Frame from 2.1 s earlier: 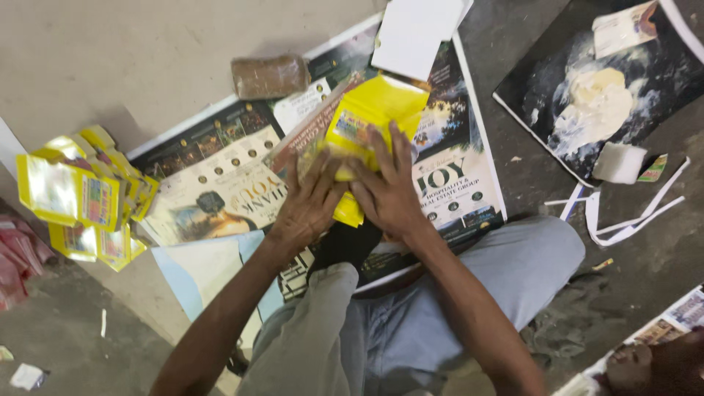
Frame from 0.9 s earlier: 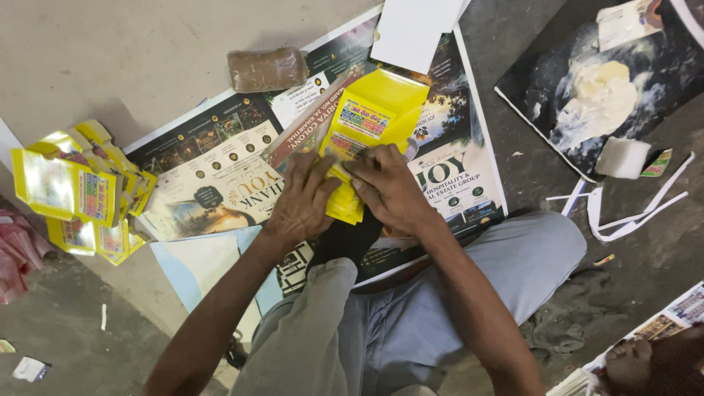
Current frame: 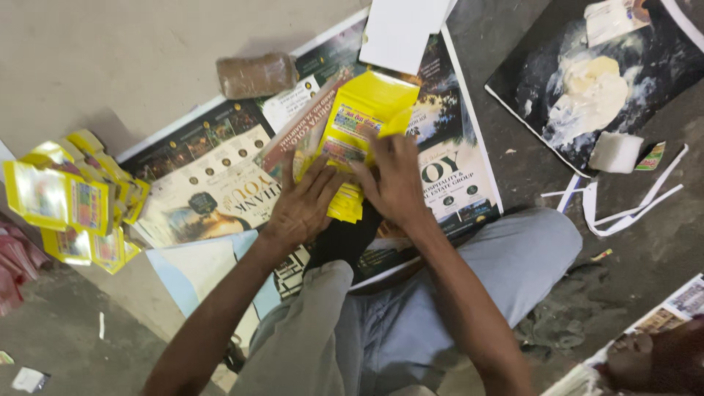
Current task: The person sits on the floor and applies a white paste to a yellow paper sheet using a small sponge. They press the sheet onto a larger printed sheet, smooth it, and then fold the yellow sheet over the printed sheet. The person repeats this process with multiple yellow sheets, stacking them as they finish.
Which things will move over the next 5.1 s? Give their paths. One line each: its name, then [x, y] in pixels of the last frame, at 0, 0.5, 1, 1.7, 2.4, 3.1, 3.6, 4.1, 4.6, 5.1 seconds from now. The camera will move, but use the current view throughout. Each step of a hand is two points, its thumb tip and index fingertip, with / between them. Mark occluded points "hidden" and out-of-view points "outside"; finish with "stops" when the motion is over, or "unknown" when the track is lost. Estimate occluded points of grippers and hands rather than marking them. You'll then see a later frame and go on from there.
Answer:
left hand: [330, 210]/[340, 176] [329, 209]/[339, 174] [335, 199]/[343, 170] [334, 199]/[347, 171] [336, 213]/[341, 174] [339, 196]/[347, 173] [341, 204]/[347, 171] stops
right hand: [354, 166]/[364, 131] [352, 169]/[365, 131] [357, 164]/[363, 135] [353, 172]/[352, 149] [356, 171]/[356, 147] [361, 169]/[363, 145] [358, 169]/[356, 149] [356, 167]/[358, 147] [356, 167]/[357, 152] [356, 167]/[359, 154]

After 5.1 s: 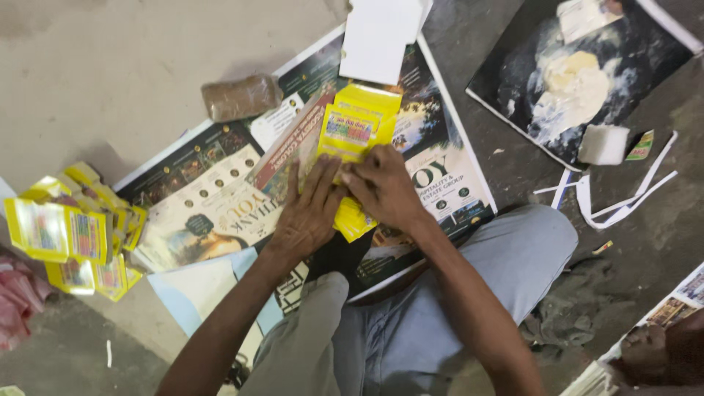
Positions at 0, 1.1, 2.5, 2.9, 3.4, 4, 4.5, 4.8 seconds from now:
left hand: [332, 212]/[339, 187] [337, 207]/[344, 180] [332, 215]/[343, 182] [335, 210]/[347, 184] [338, 213]/[346, 180] [342, 215]/[349, 171] [346, 201]/[350, 173] [343, 203]/[349, 174]
right hand: [346, 177]/[348, 165] [356, 171]/[354, 152] [358, 173]/[357, 157] [396, 131]/[420, 104] [395, 207]/[387, 172] [373, 194]/[383, 163] [368, 164]/[369, 132] [365, 173]/[365, 143]

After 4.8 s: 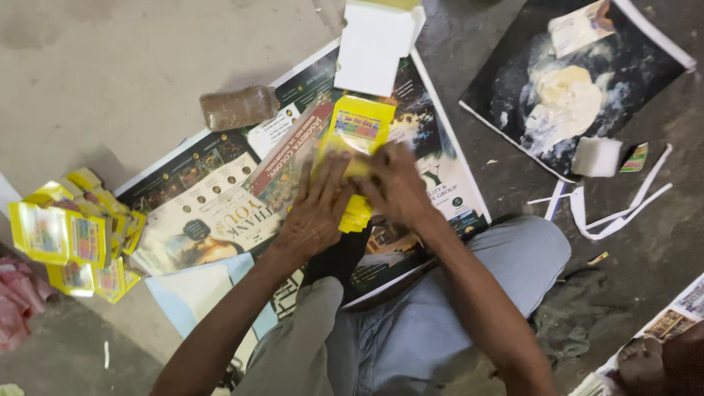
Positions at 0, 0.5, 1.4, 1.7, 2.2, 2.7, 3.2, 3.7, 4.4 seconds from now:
stack of yellow printed paper sleeves: [354, 160] [352, 160] [353, 165] [353, 163] [353, 164] [351, 175] [357, 175] [351, 186] [269, 197]
red illustrated brochure: [296, 157] [296, 157] [296, 157] [296, 157] [296, 157] [296, 157] [296, 157] [296, 157] [324, 183]
left hand: [339, 210]/[345, 182] [339, 209]/[344, 182] [348, 213]/[348, 181] [345, 217]/[346, 182] [345, 216]/[346, 183] [340, 210]/[348, 180] [337, 216]/[353, 182] [341, 209]/[350, 183] [249, 226]/[255, 187]
right hand: [360, 181]/[361, 152] [361, 176]/[364, 149] [364, 173]/[372, 142] [361, 173]/[365, 148] [358, 174]/[362, 152] [362, 174]/[363, 143] [364, 157]/[384, 120] [377, 181]/[366, 167] [370, 167]/[367, 154]

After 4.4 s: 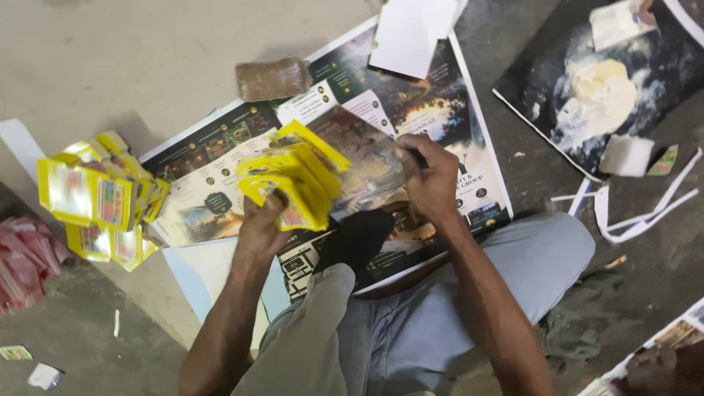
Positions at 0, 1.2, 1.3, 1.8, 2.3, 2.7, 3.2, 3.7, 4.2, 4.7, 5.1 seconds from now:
stack of yellow printed paper sleeves: [293, 176] [373, 171] [378, 173] [364, 161] [355, 159] [357, 171] [368, 175] [362, 157] [363, 161] [361, 174] [368, 170]
red illustrated brochure: [357, 160] [237, 230] stops
left hand: [272, 202]/[278, 165] [381, 197]/[364, 139] [388, 207]/[370, 135] [338, 143]/[353, 122] [342, 140]/[352, 126] [352, 188]/[354, 157] [350, 184]/[353, 167] [340, 151]/[331, 108] [346, 146]/[355, 125] [347, 155]/[352, 129] [344, 152]/[354, 140]
right hand: [395, 152]/[393, 140] [403, 166]/[411, 129] [383, 169]/[394, 133] [367, 166]/[401, 116] [326, 211]/[355, 138] [359, 182]/[357, 157] [384, 188]/[384, 167] [356, 182]/[397, 127] [333, 214]/[388, 156] [384, 196]/[391, 148] [375, 188]/[397, 144]

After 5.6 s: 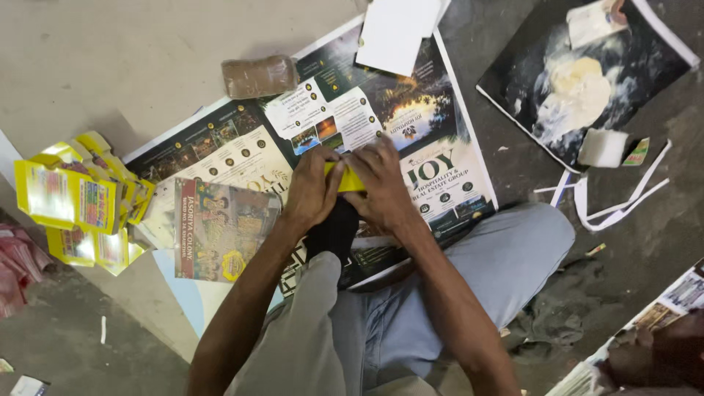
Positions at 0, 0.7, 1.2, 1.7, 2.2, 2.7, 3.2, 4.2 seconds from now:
stack of yellow printed paper sleeves: [347, 176] [354, 175] [359, 159] [350, 175] [336, 174] [333, 175] [337, 179] [298, 130]
left hand: [341, 170]/[337, 157] [338, 182]/[338, 164] [356, 178]/[346, 139] [339, 190]/[342, 152] [322, 157]/[326, 147] [323, 154]/[326, 147] [323, 192]/[322, 166] [307, 151]/[312, 150]
right hand: [344, 197]/[344, 159] [360, 188]/[362, 168] [361, 190]/[396, 139] [360, 206]/[370, 169] [347, 207]/[365, 145] [339, 204]/[341, 171] [343, 192]/[342, 147] [309, 179]/[303, 166]

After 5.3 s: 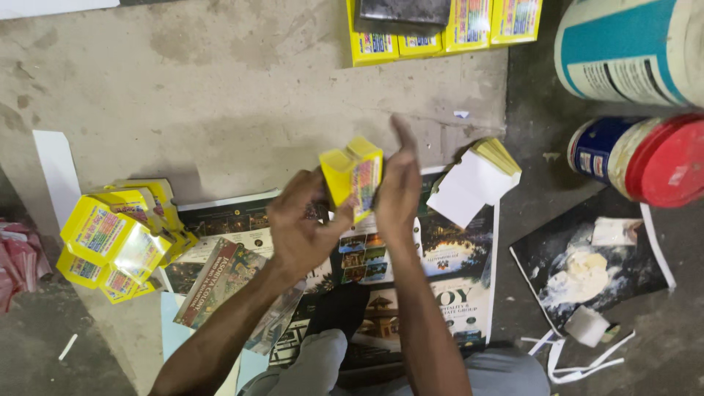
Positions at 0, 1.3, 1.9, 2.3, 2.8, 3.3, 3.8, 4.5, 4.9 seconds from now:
stack of yellow printed paper sleeves: [353, 179] [331, 52] [323, 55] [323, 55] [323, 55] [323, 55] [323, 55] hidden hidden
stack of white-backed paper blanks: [474, 181] [474, 181] [467, 182] [431, 248] [377, 271] [381, 257] [379, 265] [377, 263] [385, 270]
black weight block: [401, 14] [342, 9] [329, 28] [329, 28] [329, 28] hidden hidden hidden hidden
left hand: [349, 200]/[334, 169] [333, 73]/[304, 31] [426, 221]/[430, 233] [394, 182]/[432, 220] [376, 280]/[372, 247] [363, 264]/[370, 249] [354, 267]/[374, 267] [369, 279]/[369, 248] [366, 258]/[371, 252]
right hand: [401, 146]/[394, 133] [346, 47]/outside [483, 162]/[505, 147] [485, 266]/[496, 258] [405, 266]/[412, 251] [397, 280]/[413, 252] [407, 280]/[403, 251] [391, 279]/[429, 247] [389, 277]/[409, 254]

